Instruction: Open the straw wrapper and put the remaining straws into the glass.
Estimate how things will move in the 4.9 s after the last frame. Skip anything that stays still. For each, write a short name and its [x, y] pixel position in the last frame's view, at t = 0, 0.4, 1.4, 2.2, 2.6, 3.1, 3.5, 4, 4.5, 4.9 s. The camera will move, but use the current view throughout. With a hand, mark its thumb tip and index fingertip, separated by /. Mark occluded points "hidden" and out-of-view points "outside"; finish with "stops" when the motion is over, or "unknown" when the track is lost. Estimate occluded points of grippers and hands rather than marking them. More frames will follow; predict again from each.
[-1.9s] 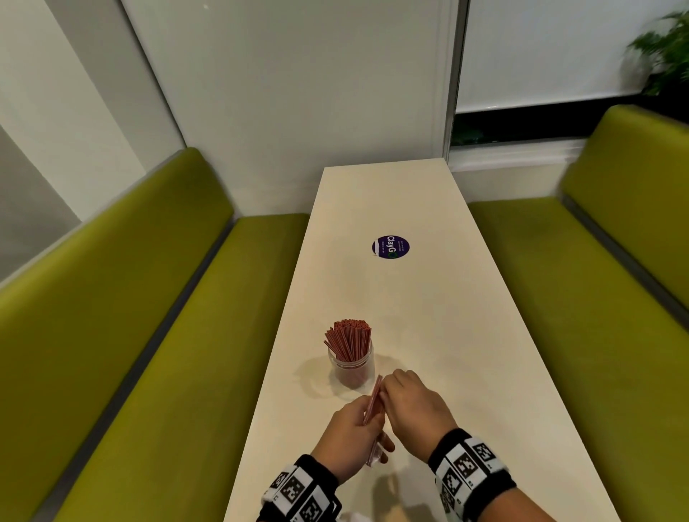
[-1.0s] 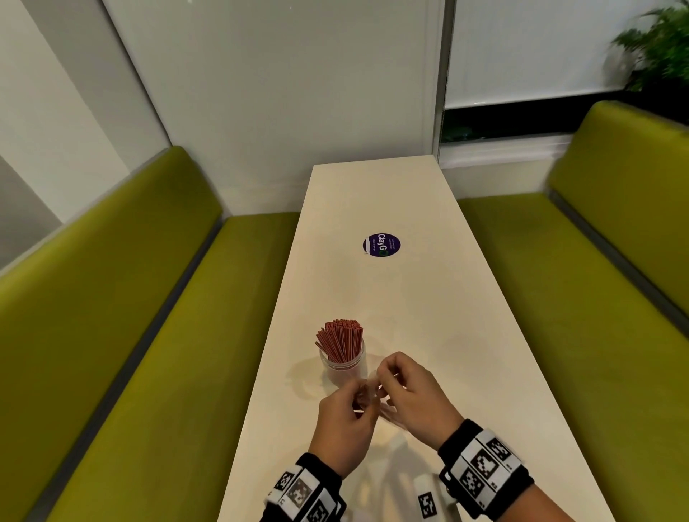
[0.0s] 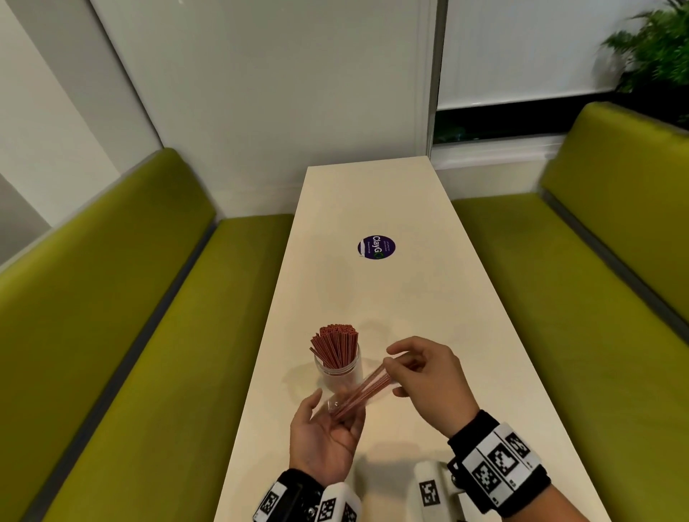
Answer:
clear plastic straw wrapper: [364, 390] [362, 380] [364, 368] [374, 361] [387, 347] [414, 336] [410, 346] [409, 352] [415, 347] [422, 342]
small bunch of red straws: [362, 393] [356, 388] [352, 384] [356, 389] [350, 389] [324, 333] [349, 346] hidden hidden hidden
left hand: [329, 389]/[352, 392] [324, 381]/[355, 386] [331, 380]/[348, 381] [347, 400]/[353, 393] [336, 400]/[342, 393] [312, 336]/[315, 332] [338, 343]/[347, 343] [343, 351]/[350, 325] [359, 343]/[358, 315] [351, 329]/[355, 310]
right hand: [387, 361]/[387, 356] [372, 354]/[371, 342] [369, 350]/[369, 329] [380, 354]/[378, 327] [398, 337]/[399, 321] [434, 338]/[442, 326] [434, 347]/[440, 336] [432, 351]/[439, 340] [436, 348]/[443, 336] [442, 344]/[450, 333]

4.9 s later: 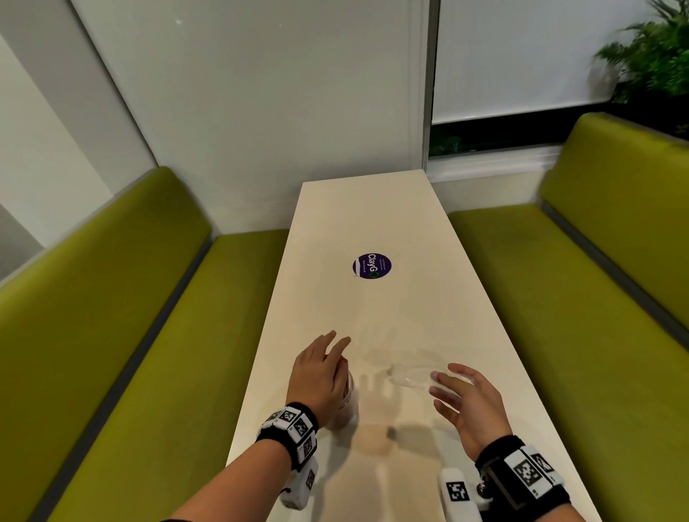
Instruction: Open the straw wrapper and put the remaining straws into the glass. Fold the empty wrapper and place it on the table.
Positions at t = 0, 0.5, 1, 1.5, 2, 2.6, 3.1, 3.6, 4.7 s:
clear plastic straw wrapper: [418, 376] [423, 374] [420, 381] [420, 385] [420, 386] [422, 391] [430, 396] [444, 408] [419, 430]
left hand: [343, 361]/[348, 339] [348, 360]/[348, 338] [336, 377]/[337, 357] [328, 399]/[319, 403] [308, 363]/[303, 367] [365, 385]/[327, 343] [346, 363]/[339, 339] [356, 379]/[358, 373] [421, 472]/[423, 483]
right hand: [439, 378]/[447, 366] [441, 374]/[454, 360] [440, 383]/[448, 371] [440, 388]/[450, 376] [440, 388]/[450, 377] [443, 393]/[452, 382] [449, 399]/[459, 388] [447, 407]/[461, 404] [406, 409]/[407, 414]

